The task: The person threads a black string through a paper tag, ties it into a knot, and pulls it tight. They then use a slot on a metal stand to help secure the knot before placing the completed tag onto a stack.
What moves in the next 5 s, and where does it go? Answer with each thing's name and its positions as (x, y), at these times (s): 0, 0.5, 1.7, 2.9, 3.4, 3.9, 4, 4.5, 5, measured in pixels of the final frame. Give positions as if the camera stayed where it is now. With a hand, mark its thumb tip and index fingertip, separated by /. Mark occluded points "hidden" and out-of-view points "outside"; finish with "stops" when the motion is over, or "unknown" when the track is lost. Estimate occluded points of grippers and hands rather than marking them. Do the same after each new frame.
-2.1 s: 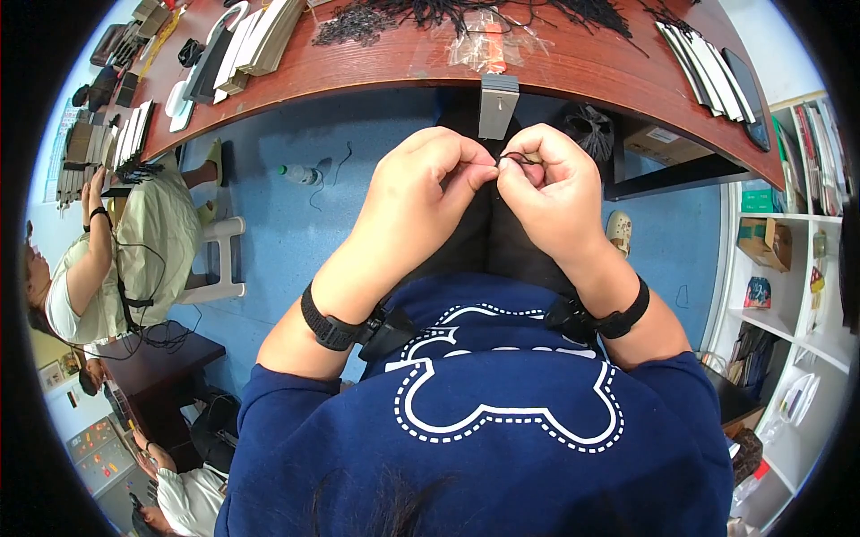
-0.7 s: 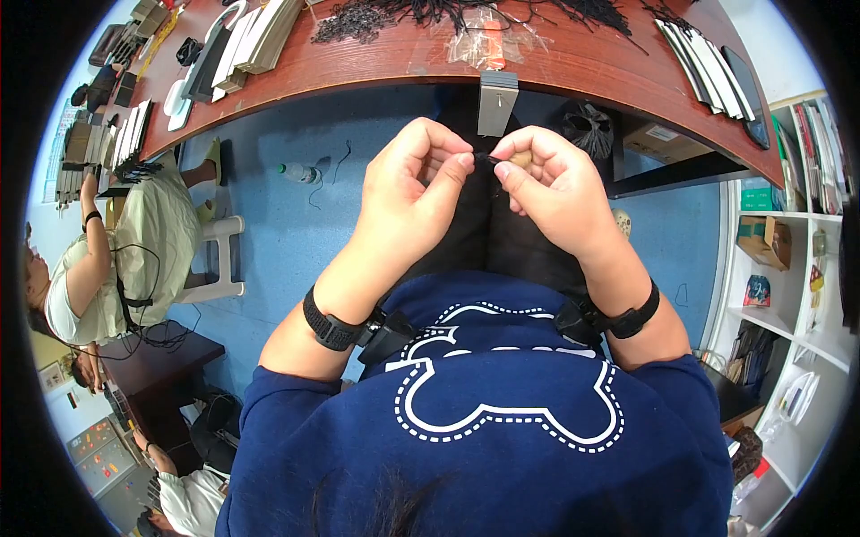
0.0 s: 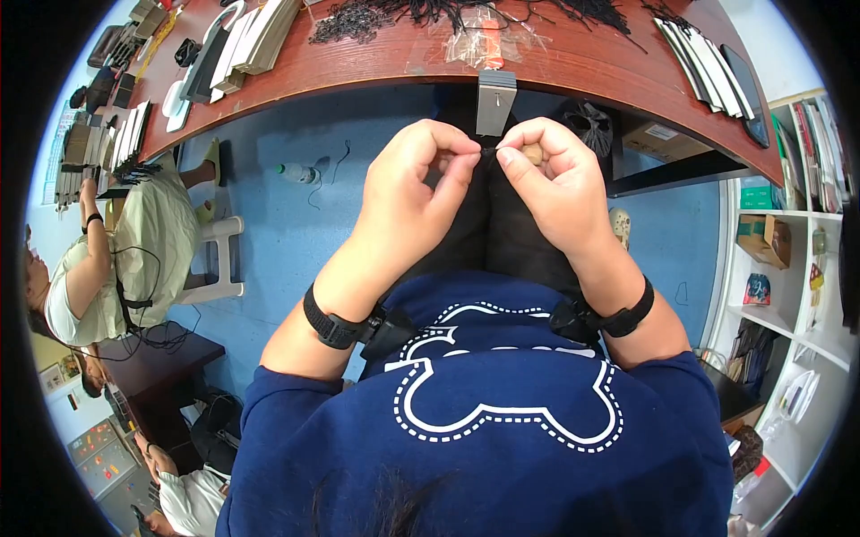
black string: (489, 149) (490, 145) (484, 151) (508, 116) (509, 122) (512, 128) (515, 125) (525, 155) (503, 195)
grey-beige paper tag: (493, 111) (493, 111) (493, 111) (495, 100) (504, 98) (507, 131) (514, 128) hidden hidden
left hand: (468, 156)/(465, 148) (475, 148)/(471, 139) (447, 163)/(447, 157) (477, 129)/(482, 89) (492, 116)/(492, 100) (495, 105)/(499, 108) (499, 104)/(502, 112) (508, 179)/(525, 161) (490, 197)/(483, 191)
right hand: (500, 157)/(502, 152) (501, 148)/(494, 149) (523, 139)/(505, 150) (511, 126)/(515, 94) (517, 126)/(514, 130) (517, 131)/(523, 151) (519, 132)/(526, 152) (513, 166)/(520, 163) (481, 191)/(475, 186)

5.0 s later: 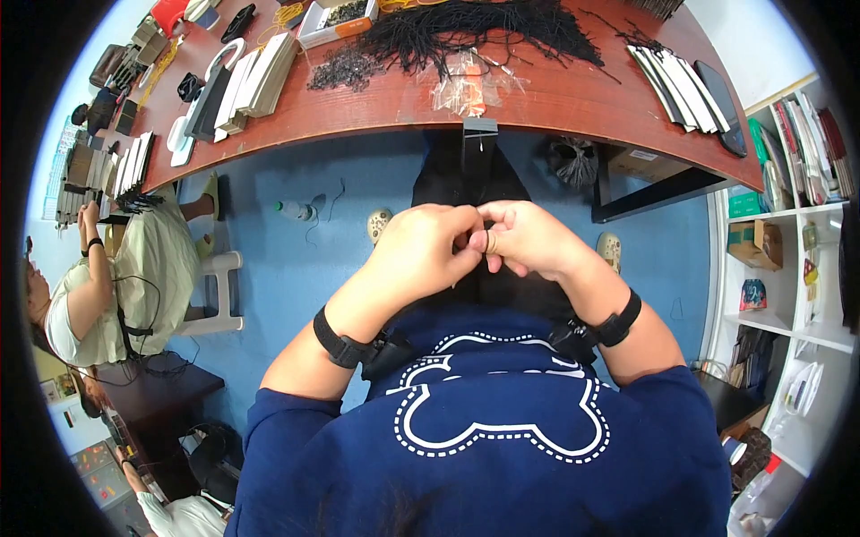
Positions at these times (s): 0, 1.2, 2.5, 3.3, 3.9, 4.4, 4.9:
black string: (488, 240) (640, 29) hidden hidden hidden hidden hidden
grey-beige paper tag: hidden (250, 67) (476, 164) (480, 149) stops
black string: hidden hidden hidden (527, 97) (522, 159) (492, 195) (493, 190)
left hand: (476, 243)/(469, 238) (261, 73)/(251, 63) (466, 171)/(461, 169) (495, 58)/(510, 72) (439, 131)/(446, 128) (479, 185)/(487, 174) (483, 172)/(492, 171)
right hand: (468, 238)/(463, 233) (679, 70)/(694, 53) (498, 120)/(505, 120) (549, 151)/(544, 137) (598, 185)/(592, 189) (502, 180)/(491, 185) (498, 181)/(495, 187)

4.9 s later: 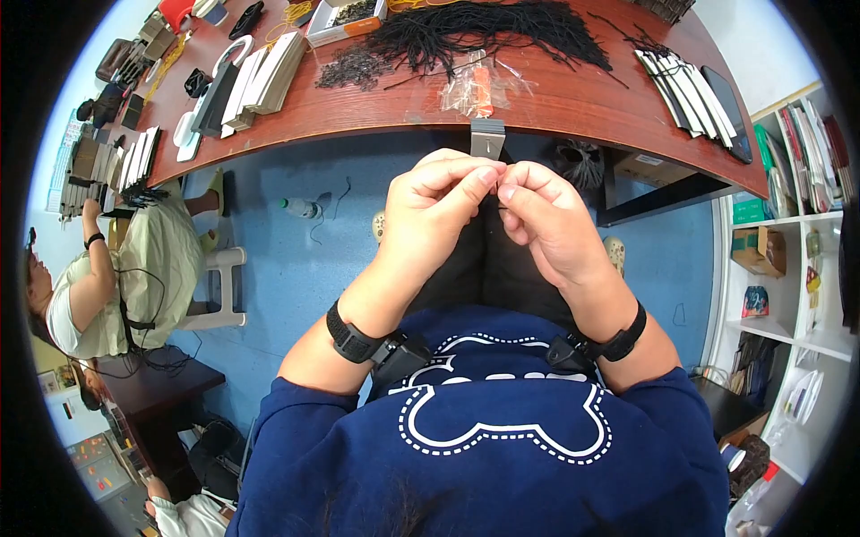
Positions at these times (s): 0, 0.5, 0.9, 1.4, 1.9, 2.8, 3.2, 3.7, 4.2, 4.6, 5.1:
black string: (500, 192) (493, 183) (485, 174) (487, 185) (489, 186) (513, 182) (507, 173) (507, 166) (507, 165) (503, 176) (494, 168)
small black safety pin: hidden hidden hidden hidden hidden (380, 45) (492, 152) (500, 169) (502, 170) (502, 176) hidden
left hand: (490, 174)/(499, 174) (484, 174)/(487, 176) (462, 159)/(479, 152) (476, 178)/(477, 174) (479, 186)/(474, 179) (387, 51)/(379, 51) (480, 156)/(469, 146) (492, 173)/(472, 171) (493, 177)/(480, 179) (489, 179)/(491, 165) (495, 180)/(500, 170)
right hand: (505, 183)/(502, 189) (499, 181)/(489, 188) (501, 185)/(492, 186) (496, 194)/(492, 193) (494, 196)/(494, 184) (518, 186)/(518, 186) (510, 180)/(513, 184) (516, 176)/(514, 178) (518, 171)/(512, 175) (512, 182)/(507, 177) (509, 183)/(502, 180)

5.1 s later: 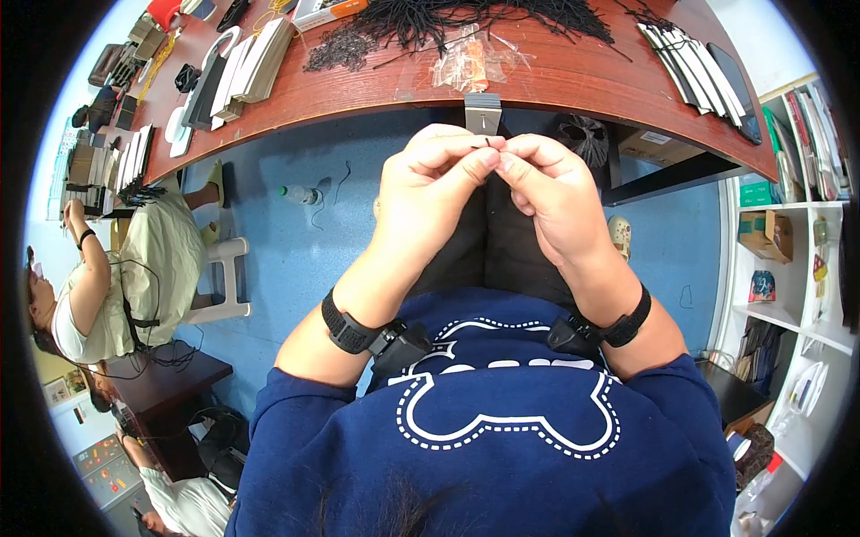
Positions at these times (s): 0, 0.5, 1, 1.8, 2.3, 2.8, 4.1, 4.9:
black string: (489, 144) (484, 189) (474, 195) (477, 190) (472, 188) (483, 190) (474, 175) (476, 189)
left hand: (490, 157)/(496, 146) (479, 180)/(481, 172) (483, 207)/(478, 209) (476, 199)/(472, 200) (470, 193)/(472, 195) (472, 197)/(467, 188) (456, 175)/(456, 171) (467, 187)/(466, 177)
right hand: (505, 159)/(498, 156) (499, 163)/(508, 167) (492, 199)/(486, 187) (497, 194)/(496, 182) (504, 202)/(495, 189) (494, 198)/(492, 185) (495, 184)/(492, 170) (485, 191)/(481, 188)

